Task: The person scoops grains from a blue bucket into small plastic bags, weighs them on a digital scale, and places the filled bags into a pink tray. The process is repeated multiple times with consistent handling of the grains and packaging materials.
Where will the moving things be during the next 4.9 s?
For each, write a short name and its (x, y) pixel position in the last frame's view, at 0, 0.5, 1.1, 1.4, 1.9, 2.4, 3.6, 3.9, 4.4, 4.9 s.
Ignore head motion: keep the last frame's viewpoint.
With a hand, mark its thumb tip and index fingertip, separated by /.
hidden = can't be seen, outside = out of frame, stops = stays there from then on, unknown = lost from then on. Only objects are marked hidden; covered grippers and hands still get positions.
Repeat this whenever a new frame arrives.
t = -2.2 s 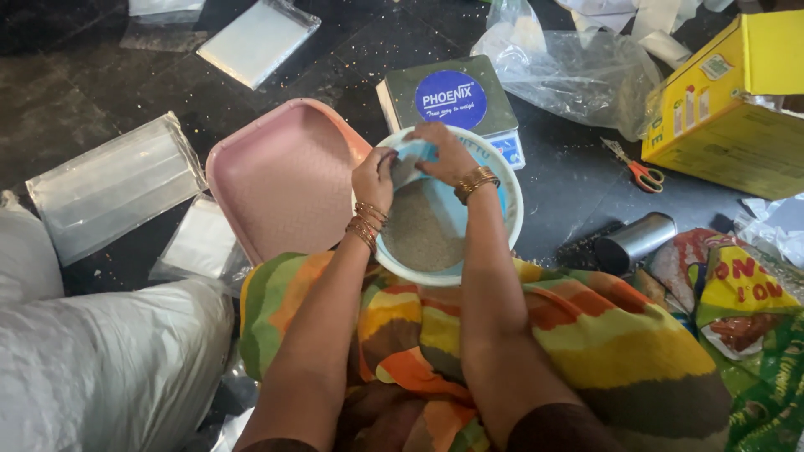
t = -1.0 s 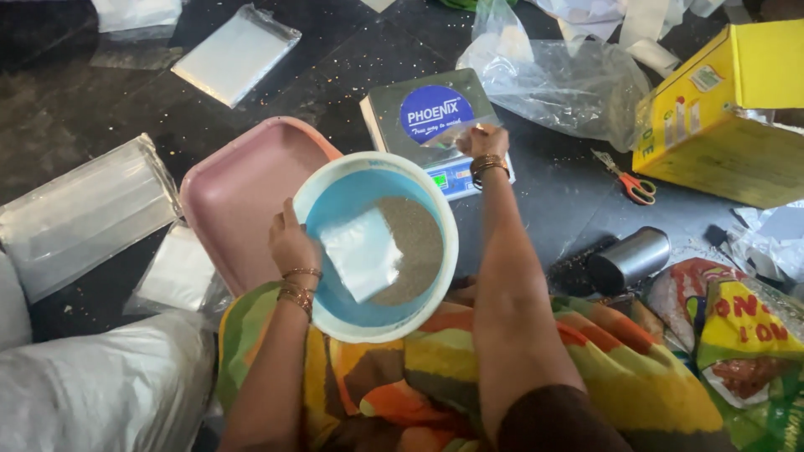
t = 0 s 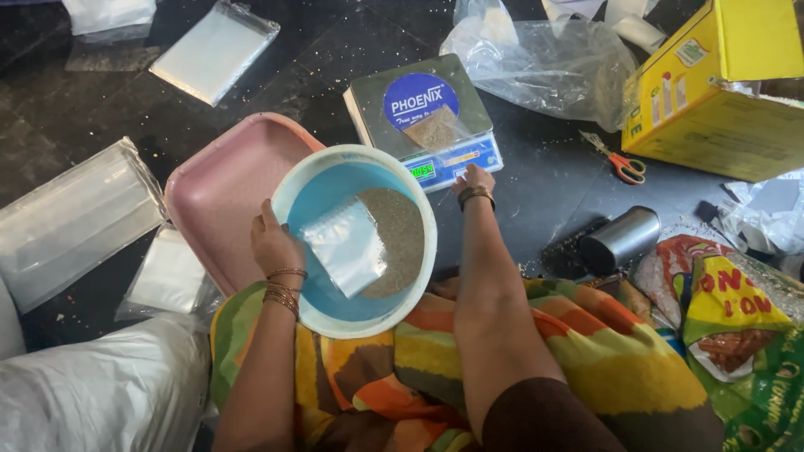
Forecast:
blue bucket with white rim: (353, 241) (363, 239) (395, 224) (406, 221) stops
small clear plastic grain bag: (437, 131) (435, 132) (465, 97) (394, 126) (361, 183) (275, 208) (232, 241) stops
small clear plastic grain bag: hidden hidden hidden hidden hidden hidden (380, 224) (379, 198) (392, 203) (392, 223)
left hand: (285, 227)/(268, 200) (290, 223)/(274, 195) (324, 204)/(303, 171) (371, 179)/(328, 151) (282, 189)/(267, 157) (226, 199)/(242, 192) (221, 228)/(198, 223) (340, 194)/(317, 171) (381, 195)/(384, 195) (372, 194)/(369, 215)
right hand: (466, 153)/(470, 157) (434, 139)/(431, 139) (477, 72)/(480, 73) (431, 96)/(426, 90) (336, 155)/(332, 157) (346, 155)/(333, 134) (391, 176)/(385, 177) (399, 159)/(396, 157) (391, 170)/(384, 166) (403, 198)/(412, 194)

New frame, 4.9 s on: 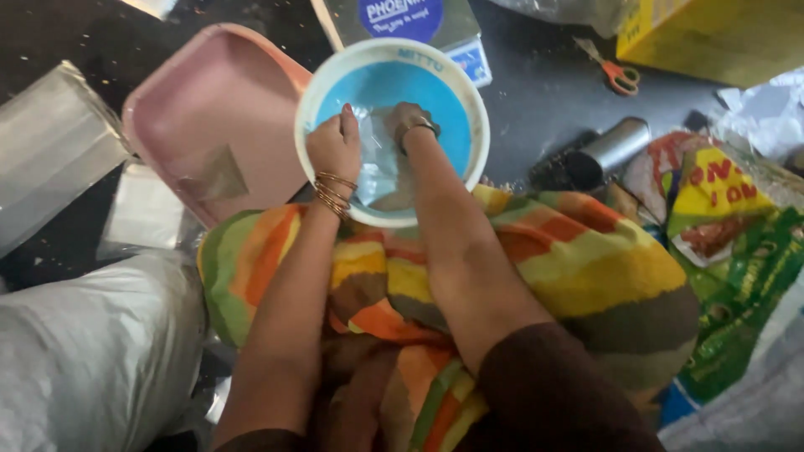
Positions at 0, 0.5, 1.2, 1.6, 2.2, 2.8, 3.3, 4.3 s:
small clear plastic grain bag: (374, 141) (370, 143) (362, 155) (370, 149) (375, 143) (376, 162) (378, 152) (377, 140)
left hand: (350, 108)/(349, 133) (360, 131)/(352, 133) (347, 144)/(355, 130) (352, 128)/(354, 121) (348, 120)/(353, 108) (362, 135)/(371, 129) (355, 134)/(362, 119) (355, 126)/(356, 113)
right hand: (384, 113)/(393, 109) (377, 112)/(383, 113) (341, 118)/(346, 115) (337, 34)/(331, 60) (345, 55)/(344, 77) (354, 132)/(358, 117) (343, 77)/(347, 79) (353, 43)/(347, 71)

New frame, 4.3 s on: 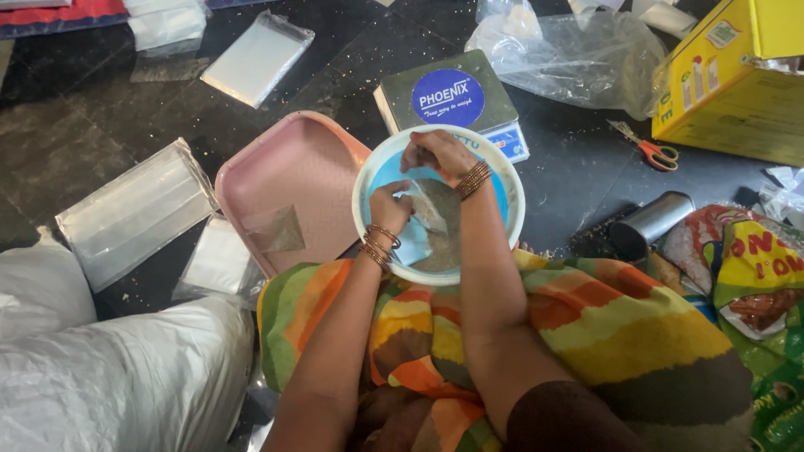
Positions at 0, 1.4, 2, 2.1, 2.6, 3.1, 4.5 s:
small clear plastic grain bag: (426, 208) (425, 208) (437, 181) (437, 177) (384, 163) (391, 171) (395, 166)
left hand: (406, 196)/(408, 185) (408, 194)/(411, 182) (410, 186)/(379, 152) (417, 193)/(385, 155) (370, 172)/(382, 157) (372, 170)/(386, 161) (367, 172)/(381, 158)
right hand: (411, 130)/(404, 151) (421, 179)/(417, 165) (447, 177)/(444, 173) (446, 170)/(443, 165) (416, 157)/(411, 152) (386, 166)/(388, 163) (420, 154)/(431, 142)

